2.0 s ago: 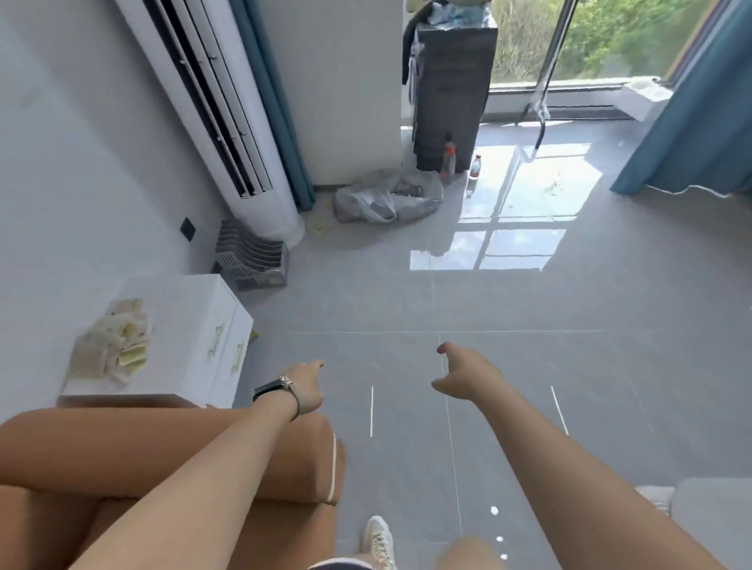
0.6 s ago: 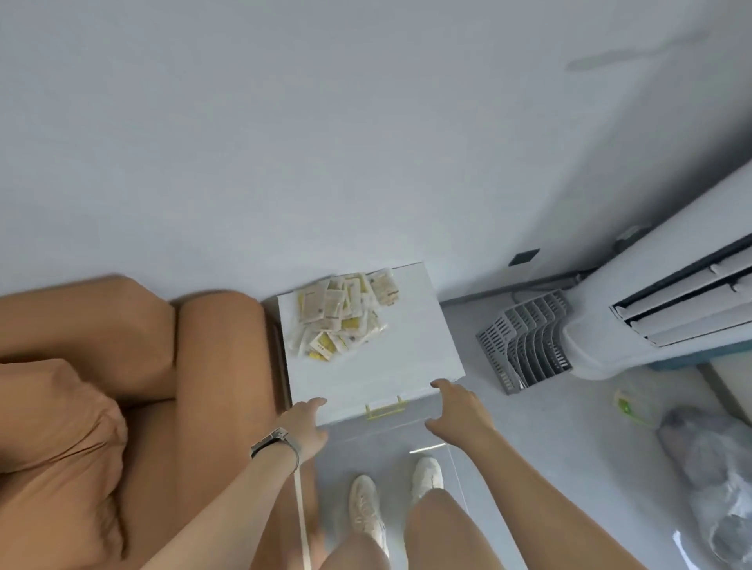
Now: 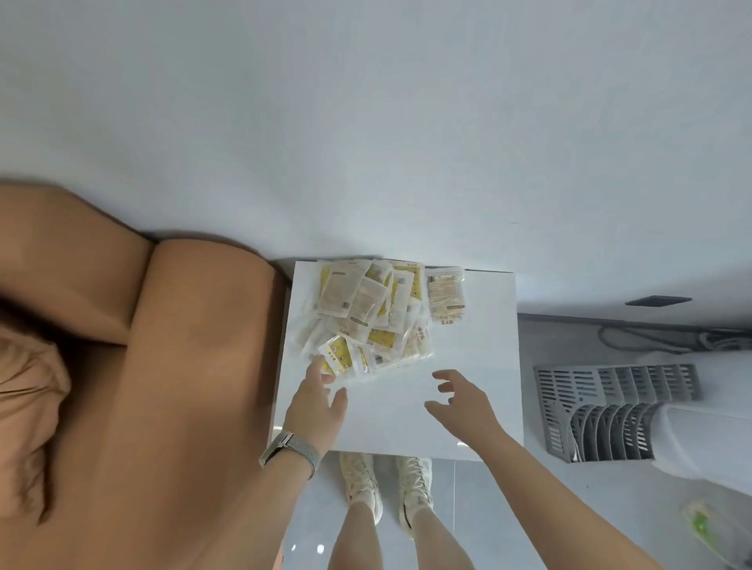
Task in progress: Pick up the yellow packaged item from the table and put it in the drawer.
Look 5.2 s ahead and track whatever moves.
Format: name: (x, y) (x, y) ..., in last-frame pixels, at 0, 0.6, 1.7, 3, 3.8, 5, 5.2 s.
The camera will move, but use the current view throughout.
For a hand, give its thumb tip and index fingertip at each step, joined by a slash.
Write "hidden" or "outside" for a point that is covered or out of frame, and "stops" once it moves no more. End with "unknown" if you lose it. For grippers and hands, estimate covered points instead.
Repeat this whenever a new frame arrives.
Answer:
stack of yellow packets: (340, 289) (348, 278) (282, 339) (316, 337) (293, 338) (279, 346) (284, 345)
yellow packets in clear wrap: hidden hidden hidden (348, 277) (349, 286) (381, 276) (405, 275)
left hand: (341, 388)/(325, 355) (362, 290)/(334, 273) (284, 333)/(281, 328) (317, 319)/(331, 322) (293, 331)/(298, 325) (277, 337)/(280, 331) (284, 337)/(288, 331)
right hand: (427, 402)/(433, 374) (417, 373)/(424, 348) (335, 309)/(323, 280) (359, 323)/(367, 331) (359, 287)/(374, 264) (405, 267)/(395, 280) (428, 253)/(406, 270)

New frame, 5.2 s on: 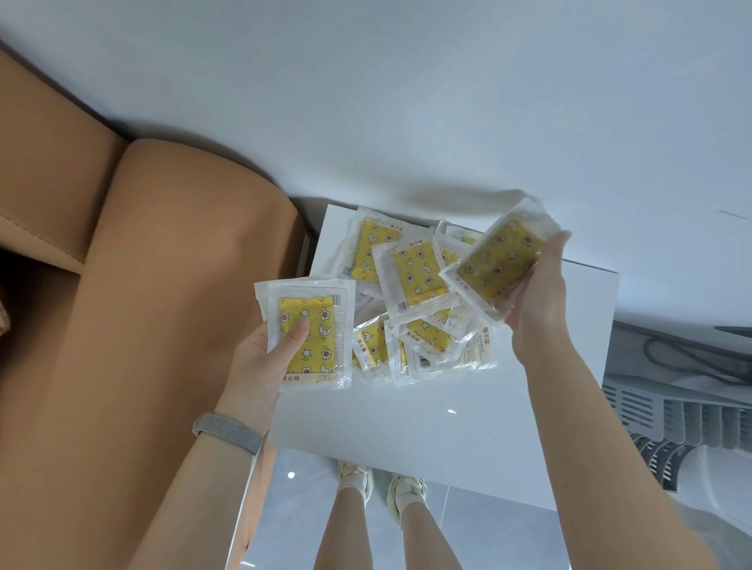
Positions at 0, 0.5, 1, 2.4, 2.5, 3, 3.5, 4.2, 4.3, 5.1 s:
yellow packets in clear wrap: (503, 261) (416, 276) (412, 270) hidden hidden hidden hidden hidden hidden hidden
right hand: (541, 233)/(499, 252) (386, 270)/(421, 288) (396, 281)/(415, 278) unknown

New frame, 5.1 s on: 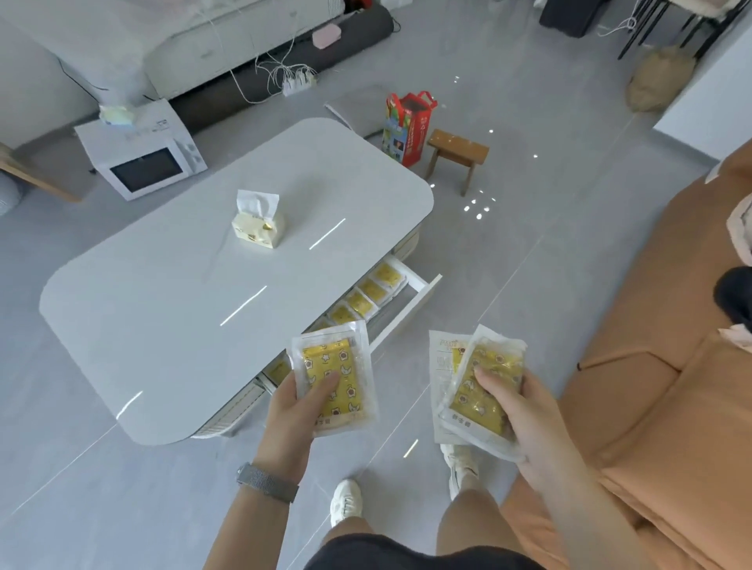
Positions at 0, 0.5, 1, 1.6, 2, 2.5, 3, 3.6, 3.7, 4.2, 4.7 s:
stack of yellow packets: (334, 378) (390, 348) (341, 354) (313, 363) (317, 355) (333, 344) (334, 340) (335, 339) (337, 341) (341, 344) (346, 326)
yellow packets in clear wrap: (483, 389) (474, 311) (394, 321) (345, 333) (346, 330) (349, 330) (347, 340) (344, 343) (345, 344) (345, 347) (348, 333)
left hand: (334, 377)/(340, 366) (395, 342)/(386, 339) (343, 351)/(334, 349) (314, 361)/(308, 358) (317, 352)/(311, 349) (327, 341)/(329, 342) (328, 340)/(326, 340) (334, 337)/(331, 333) (342, 336)/(328, 332) (331, 340)/(312, 332) (323, 349)/(319, 343)
right hand: (473, 369)/(471, 360) (463, 300)/(460, 296) (387, 318)/(386, 313) (337, 334)/(337, 329) (338, 330)/(339, 326) (338, 326)/(336, 324) (341, 324)/(327, 330) (339, 333)/(331, 335) (339, 334)/(330, 335) (341, 344)/(331, 337) (341, 325)/(340, 325)

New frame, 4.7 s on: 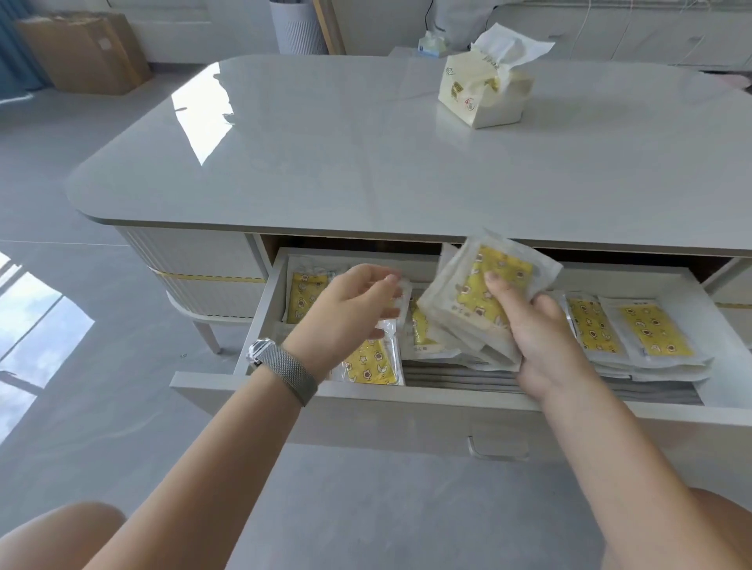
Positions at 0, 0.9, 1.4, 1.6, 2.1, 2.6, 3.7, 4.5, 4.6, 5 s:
stack of yellow packets: (490, 291) (425, 354) (422, 356) (418, 355) (418, 355) (414, 354) (422, 354) (408, 309) stops
left hand: (393, 276)/(399, 269) (370, 318)/(381, 310) (366, 316)/(376, 310) (362, 315)/(374, 309) (364, 320)/(375, 314) (365, 325)/(375, 319) (356, 327)/(358, 338) (343, 336)/(353, 333) (321, 358)/(332, 347) (176, 38)/(290, 93)
right hand: (480, 274)/(476, 282) (413, 357)/(428, 375) (431, 384)/(462, 381) (430, 372)/(471, 362) (447, 372)/(463, 366) (432, 355)/(454, 364) (452, 364)/(468, 344) (430, 336)/(456, 343) (431, 343)/(456, 346) outside/(671, 181)

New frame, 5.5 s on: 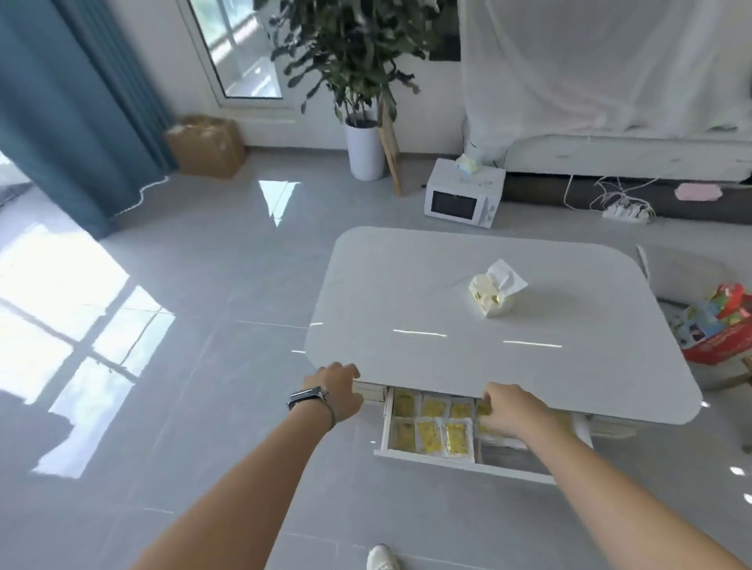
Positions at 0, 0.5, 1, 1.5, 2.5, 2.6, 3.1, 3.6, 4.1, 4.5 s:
left hand: (356, 391)/(360, 371) (174, 437)/(165, 416) outside/(34, 552) outside outside unknown
right hand: (482, 417)/(485, 401) (298, 350)/(293, 338) (157, 387)/(147, 377) outside outside outside unknown

